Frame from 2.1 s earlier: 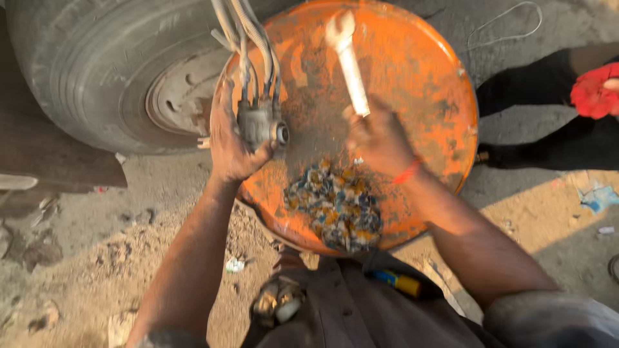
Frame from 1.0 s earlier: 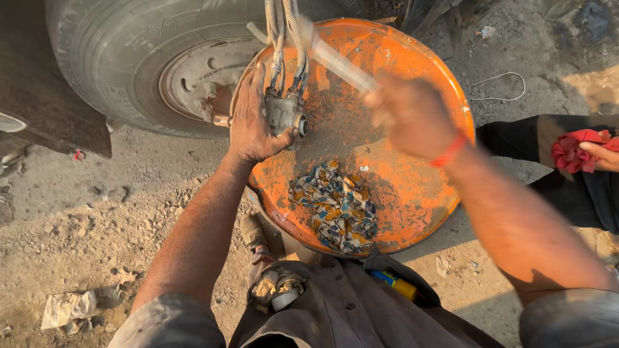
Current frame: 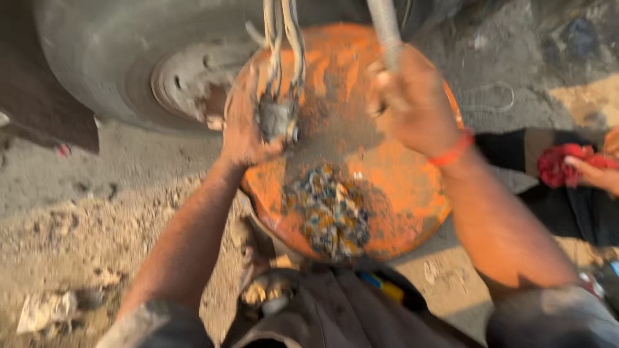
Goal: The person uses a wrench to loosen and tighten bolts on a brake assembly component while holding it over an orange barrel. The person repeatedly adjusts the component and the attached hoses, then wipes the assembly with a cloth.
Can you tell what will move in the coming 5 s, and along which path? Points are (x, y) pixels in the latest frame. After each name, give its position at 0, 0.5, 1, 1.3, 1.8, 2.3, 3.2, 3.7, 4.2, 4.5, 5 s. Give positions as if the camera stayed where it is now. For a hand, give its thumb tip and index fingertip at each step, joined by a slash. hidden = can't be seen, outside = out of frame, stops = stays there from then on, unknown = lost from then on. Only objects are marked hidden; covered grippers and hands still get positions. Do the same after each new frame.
silver open-end wrench: (386, 29) (382, 21) (349, 112) (346, 129) (366, 150) (331, 111) (365, 182) (374, 151) (341, 109) (337, 110) (327, 112)
metal brake valve with attached hoses: (275, 121) (278, 119) (275, 121) (278, 124) (290, 129) (289, 129) (285, 120) (291, 122) (290, 124) (286, 123) (279, 124)
left hand: (290, 131)/(251, 64) (293, 130)/(256, 61) (292, 131)/(253, 64) (297, 137)/(265, 75) (309, 138)/(293, 116) (305, 140)/(294, 120) (307, 135)/(290, 106) (306, 135)/(293, 84) (306, 138)/(293, 78) (299, 140)/(284, 82) (292, 142)/(280, 93)
right hand: (390, 99)/(385, 94) (387, 101)/(381, 92) (352, 136)/(359, 136) (360, 141)/(360, 149) (374, 165)/(373, 165) (345, 126)/(344, 123) (376, 197)/(376, 191) (385, 167)/(386, 170) (363, 118)/(354, 111) (357, 118)/(348, 110) (346, 121)/(337, 113)

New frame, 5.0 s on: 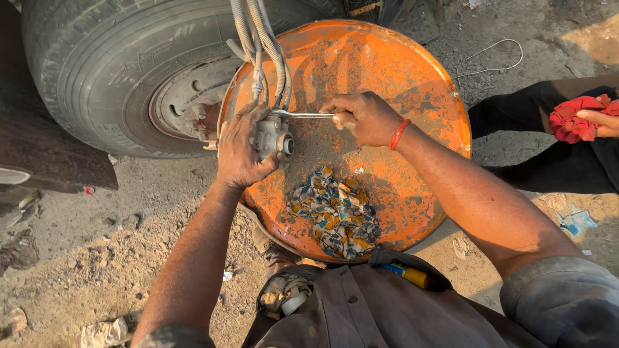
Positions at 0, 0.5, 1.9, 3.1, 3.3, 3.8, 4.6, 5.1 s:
silver open-end wrench: (315, 115) (314, 115) (361, 96) (322, 101) (322, 101) (321, 104) (325, 91) (327, 96)
metal brake valve with attached hoses: (268, 137) (267, 138) (280, 139) (280, 138) (280, 138) (280, 137) (280, 133) (281, 132)
left hand: (284, 153)/(263, 106) (284, 153)/(263, 105) (302, 146)/(278, 125) (304, 145)/(279, 100) (304, 144)/(279, 99) (303, 146)/(281, 120) stops
right hand: (336, 121)/(326, 114) (340, 119)/(327, 112) (373, 104)/(373, 107) (343, 104)/(342, 103) (342, 103)/(340, 101) (333, 116)/(348, 91) (335, 99)/(353, 84) (339, 76)/(359, 84)

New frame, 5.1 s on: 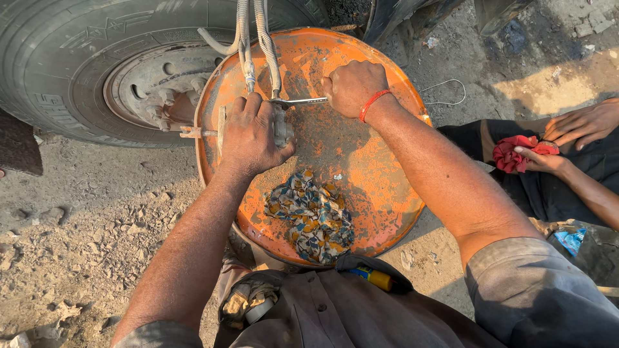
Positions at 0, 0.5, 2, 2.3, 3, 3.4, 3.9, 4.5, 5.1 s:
silver open-end wrench: (314, 101) (321, 100) (310, 103) (319, 106) (290, 117) (299, 103) (309, 104) (344, 186) (364, 190)
metal brake valve with attached hoses: (266, 129) (266, 130) (257, 125) (263, 129) (250, 130) (250, 132) (251, 129) (253, 124) (263, 120)
left hand: (287, 144)/(267, 115) (289, 149)/(274, 114) (281, 142)/(259, 115) (283, 146)/(262, 115) (267, 144)/(243, 118) (262, 144)/(239, 117) (260, 144)/(242, 119) (265, 141)/(246, 120) (292, 134)/(272, 105)

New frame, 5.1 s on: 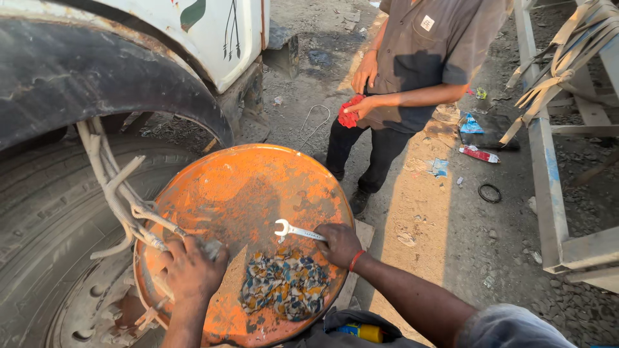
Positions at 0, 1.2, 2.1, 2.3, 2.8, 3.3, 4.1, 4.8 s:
silver open-end wrench: (309, 234) (318, 226) (321, 224) (323, 221) (325, 217) (326, 218) (320, 221) (317, 221)
metal brake valve with attached hoses: (196, 261) (190, 273) (203, 273) (202, 272) (206, 272) (210, 268) (231, 233) (215, 230)
left hand: (225, 250)/(194, 246) (214, 278)/(191, 277) (234, 262)/(218, 258) (233, 273)/(224, 262) (238, 270)/(230, 257) (246, 268)/(232, 246) (267, 249)/(267, 225) (243, 229)/(218, 196)
right hand: (317, 242)/(319, 240) (323, 236)/(328, 231) (325, 235)/(330, 230) (327, 233)/(333, 228) (329, 230)/(337, 226) (327, 231)/(335, 226) (322, 234)/(330, 229) (320, 233)/(328, 228)

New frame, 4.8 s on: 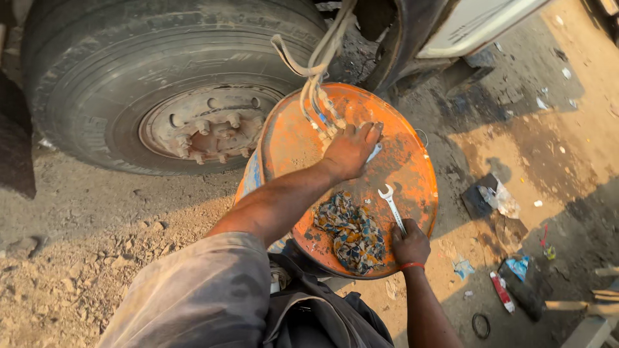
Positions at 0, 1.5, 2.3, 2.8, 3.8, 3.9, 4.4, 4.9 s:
metal brake valve with attached hoses: (346, 147) (286, 157) (294, 166) (290, 165) (291, 155) (294, 151) (300, 156) (300, 156)
corrugated hose sleeve: (311, 72) (311, 72) (311, 72) (311, 72) (311, 72) (311, 72) (311, 72) (263, 64)
left hand: (363, 166)/(377, 127) (339, 168)/(333, 153) (338, 194)/(334, 161) (332, 185)/(328, 153) (335, 172)/(330, 141) (334, 158)/(326, 133) (237, 82)/(239, 83) (267, 67)/(259, 65)
right hand: (393, 223)/(400, 226) (394, 225)/(401, 226) (395, 225)/(402, 224) (393, 224)/(401, 222) (394, 225)/(405, 223) (395, 226)/(403, 223) (396, 226)/(403, 225) (337, 184)/(361, 170)

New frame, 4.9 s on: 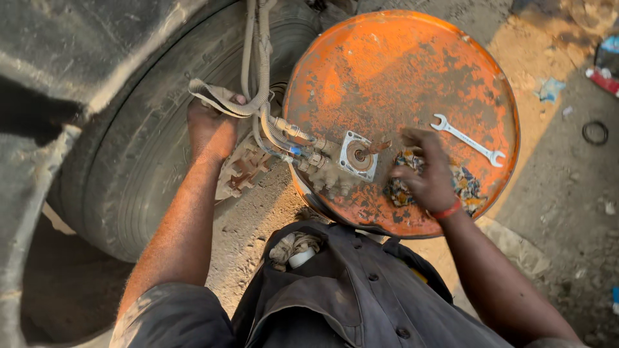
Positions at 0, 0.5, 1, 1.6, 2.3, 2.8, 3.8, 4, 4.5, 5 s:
metal brake valve with attached hoses: (341, 162) (349, 156) (376, 149) (377, 151) (366, 145) (344, 152) (348, 152) (347, 151) (340, 157) (348, 155)
corrugated hose sleeve: (242, 109) (267, 98) (310, 115) (313, 97) (297, 85) (255, 123) hidden hidden hidden hidden
left hand: (244, 102)/(236, 104) (244, 89)/(271, 95) (264, 103)/(309, 105) (282, 103)/(332, 118) (271, 100)/(267, 99) (263, 126)/(260, 118) outside outside (287, 18)/outside (391, 100)/(407, 37)
right hand: (394, 169)/(408, 134) (370, 141)/(367, 142) (403, 125)/(398, 124) (391, 116)/(390, 117) (384, 116)/(380, 115) (355, 139)/(360, 131) (369, 133)/(367, 126) (364, 135)/(363, 127) (354, 148)/(356, 138) (367, 136)/(370, 129)

